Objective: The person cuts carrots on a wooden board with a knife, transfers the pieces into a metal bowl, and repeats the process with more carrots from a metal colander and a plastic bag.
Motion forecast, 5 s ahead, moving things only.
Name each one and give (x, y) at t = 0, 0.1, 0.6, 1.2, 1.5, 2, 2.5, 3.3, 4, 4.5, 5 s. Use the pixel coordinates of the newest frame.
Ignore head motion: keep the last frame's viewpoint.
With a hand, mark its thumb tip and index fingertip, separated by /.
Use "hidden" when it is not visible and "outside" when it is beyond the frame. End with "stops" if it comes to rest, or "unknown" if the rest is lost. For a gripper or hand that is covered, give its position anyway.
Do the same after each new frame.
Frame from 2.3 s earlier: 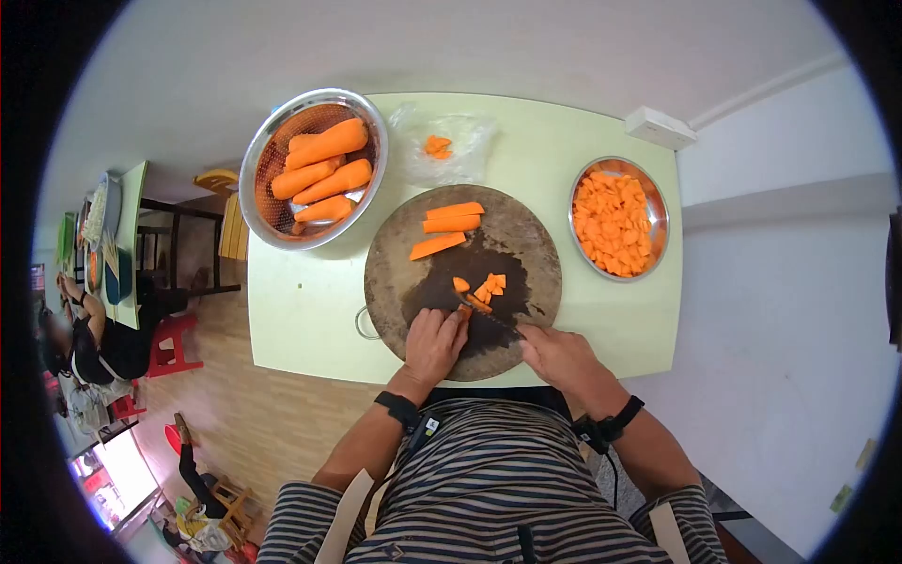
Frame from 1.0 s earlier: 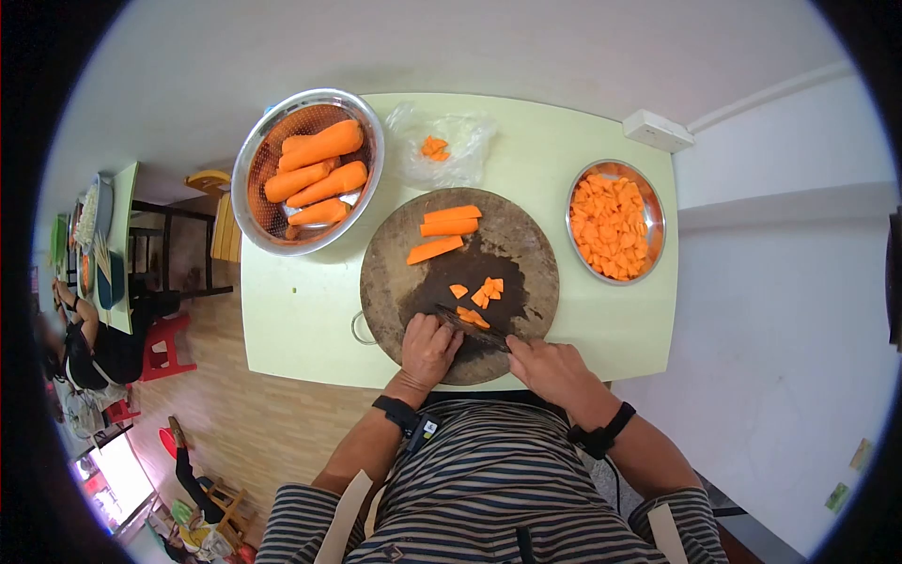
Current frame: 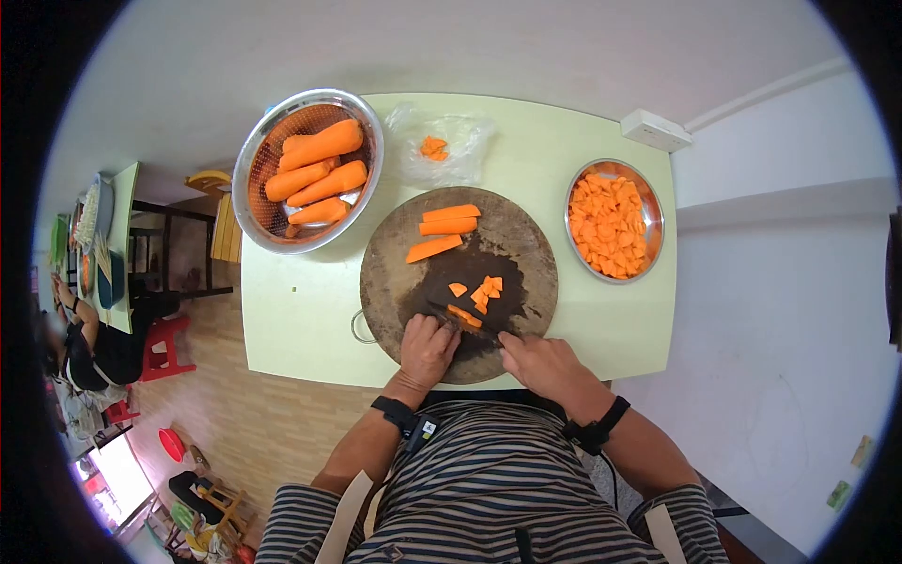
cleaver knife: (475, 327) (475, 324) (484, 346) (474, 333) (495, 330) (639, 255) (614, 309) (490, 339) (488, 340) (491, 329) (488, 344)
right hand: (506, 359)/(507, 340) (505, 353)/(506, 334) (520, 377)/(518, 354) (507, 362)/(514, 344) (524, 368)/(526, 336) (645, 281)/(632, 289) (625, 332)/(606, 342) (527, 374)/(524, 350) (526, 373)/(522, 353) (522, 362)/(521, 342) (524, 375)/(522, 355)

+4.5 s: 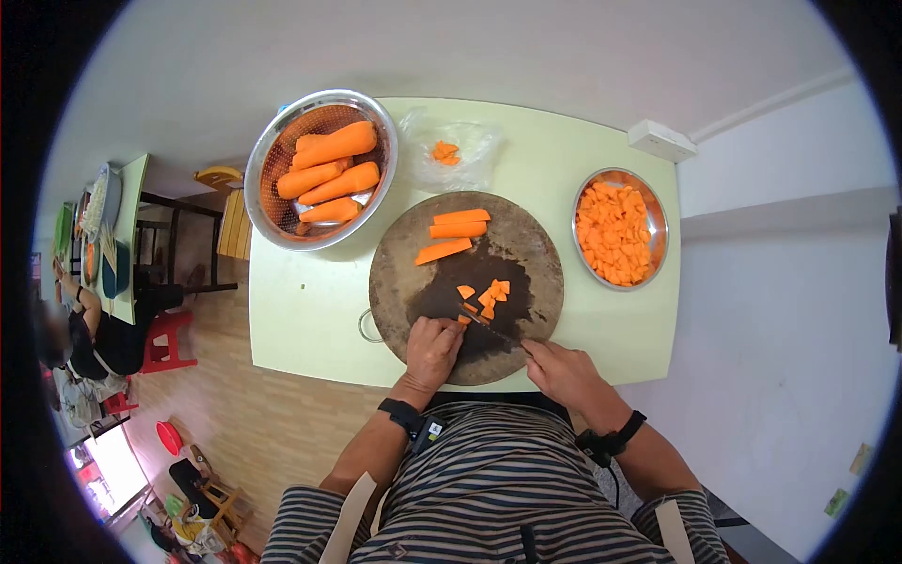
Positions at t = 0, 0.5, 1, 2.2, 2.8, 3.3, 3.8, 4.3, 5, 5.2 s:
cleaver knife: (498, 331) (494, 346) (498, 331) (496, 345) (507, 344) (511, 341) (512, 344) (546, 347) (603, 359) (601, 345)
left hand: (459, 333)/(458, 330) (455, 337)/(455, 333) (457, 333)/(457, 329) (457, 332)/(454, 327) (436, 299)/(431, 301) (429, 138)/(429, 132) (428, 194)/(425, 187) (526, 324)/(517, 293) (604, 225)/(601, 204) (531, 251)/(528, 232)
right hand: (527, 364)/(526, 345) (528, 377)/(527, 358) (526, 363)/(523, 347) (526, 374)/(525, 357) (538, 370)/(540, 361) (540, 365)/(543, 357) (549, 374)/(541, 349) (583, 374)/(575, 354) (615, 399)/(623, 378) (617, 379)/(615, 372)

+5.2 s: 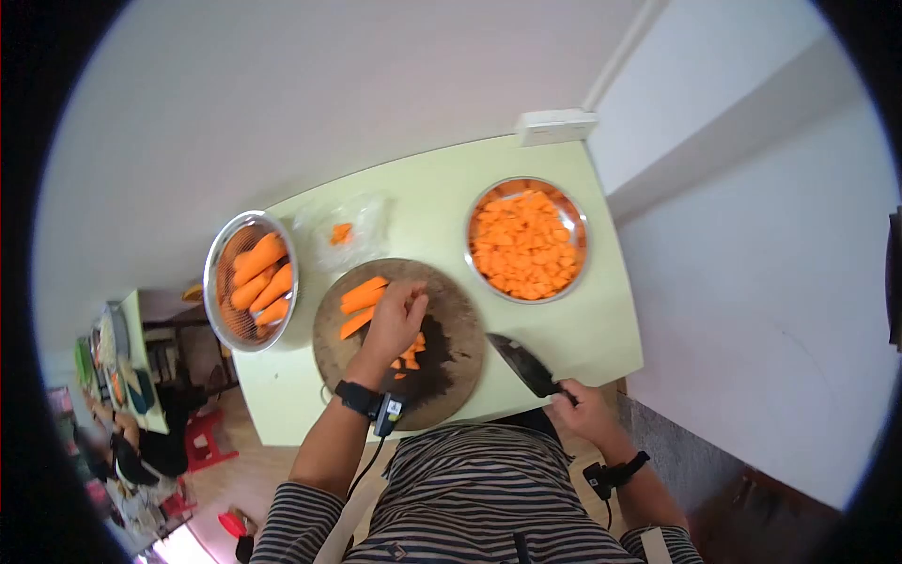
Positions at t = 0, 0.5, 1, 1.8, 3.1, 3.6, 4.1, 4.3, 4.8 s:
cleaver knife: (527, 368) (466, 346) (441, 369) (475, 353) (570, 282) (483, 338) (474, 360) (472, 355) (471, 339)
tapered carrot strip: (355, 323) (355, 323) (355, 323) (355, 323) (355, 323) (366, 321) (377, 339) (385, 345) (406, 361)
bunch of chopped carrot pieces: (410, 352) (410, 352) (403, 358) (447, 329) hidden hidden hidden hidden hidden
left hand: (422, 302)/(419, 283) (433, 375)/(391, 338) (423, 376)/(380, 351) (467, 356)/(419, 314) (475, 286)/(469, 272) (365, 340)/(348, 321) (380, 343)/(357, 325) (393, 347)/(376, 326) (412, 380)/(407, 361)
right hand: (553, 397)/(552, 390) (493, 360)/(495, 369) (464, 381)/(471, 387) (494, 374)/(492, 382) (581, 317)/(580, 319) (507, 369)/(511, 366) (492, 391)/(498, 385) (495, 384)/(501, 377) (501, 363)/(500, 350)

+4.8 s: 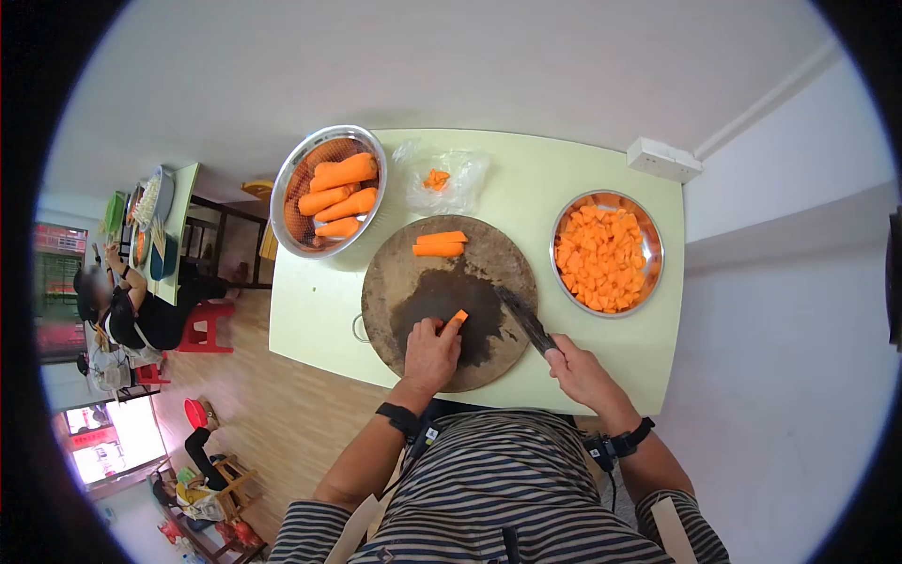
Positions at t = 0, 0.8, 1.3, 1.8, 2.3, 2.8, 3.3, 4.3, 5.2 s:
cleaver knife: (528, 323) (478, 334) (479, 323) (482, 338) (478, 322) (479, 342) (476, 327) (475, 342) (471, 346)
right hand: (548, 355)/(549, 343) (509, 369)/(507, 348) (506, 352)/(504, 334) (509, 373)/(509, 352) (505, 356)/(504, 336) (508, 377)/(507, 355) (502, 361)/(501, 340) (502, 378)/(501, 356) (504, 380)/(500, 359)

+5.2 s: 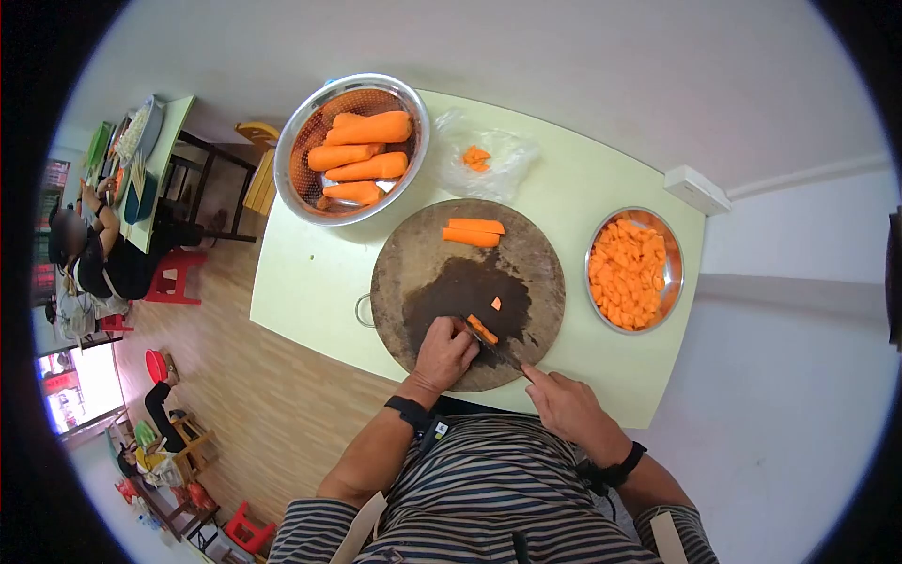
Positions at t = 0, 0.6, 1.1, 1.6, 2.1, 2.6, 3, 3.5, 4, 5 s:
cleaver knife: (500, 351) (497, 332) (494, 350) (494, 333) (497, 352) (491, 334) (494, 352) (486, 332) (491, 353) (493, 342)
right hand: (532, 391)/(529, 368) (523, 369)/(520, 344) (521, 386)/(519, 363) (521, 367)/(519, 346) (525, 391)/(523, 366) (515, 368)/(513, 346) (522, 388)/(520, 366) (509, 366)/(507, 344) (518, 389)/(514, 366) (524, 381)/(518, 359)

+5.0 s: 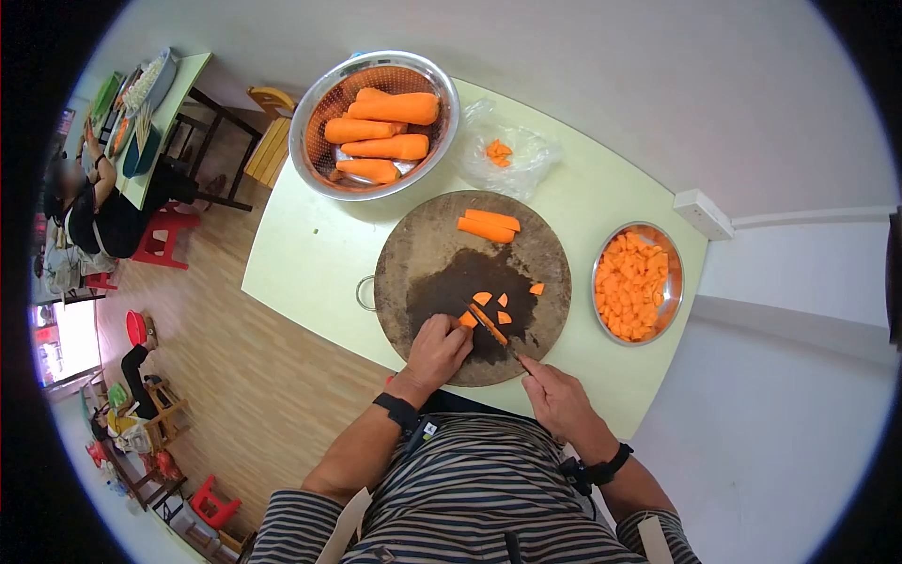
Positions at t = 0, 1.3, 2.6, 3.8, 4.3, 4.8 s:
cleaver knife: (500, 338) (495, 321) (499, 328) (494, 330) (493, 345) (483, 330)
right hand: (528, 381)/(524, 358) (515, 360)/(513, 341) (522, 364)/(519, 343) (521, 367)/(518, 349) (517, 381)/(514, 360) (505, 359)/(500, 339)

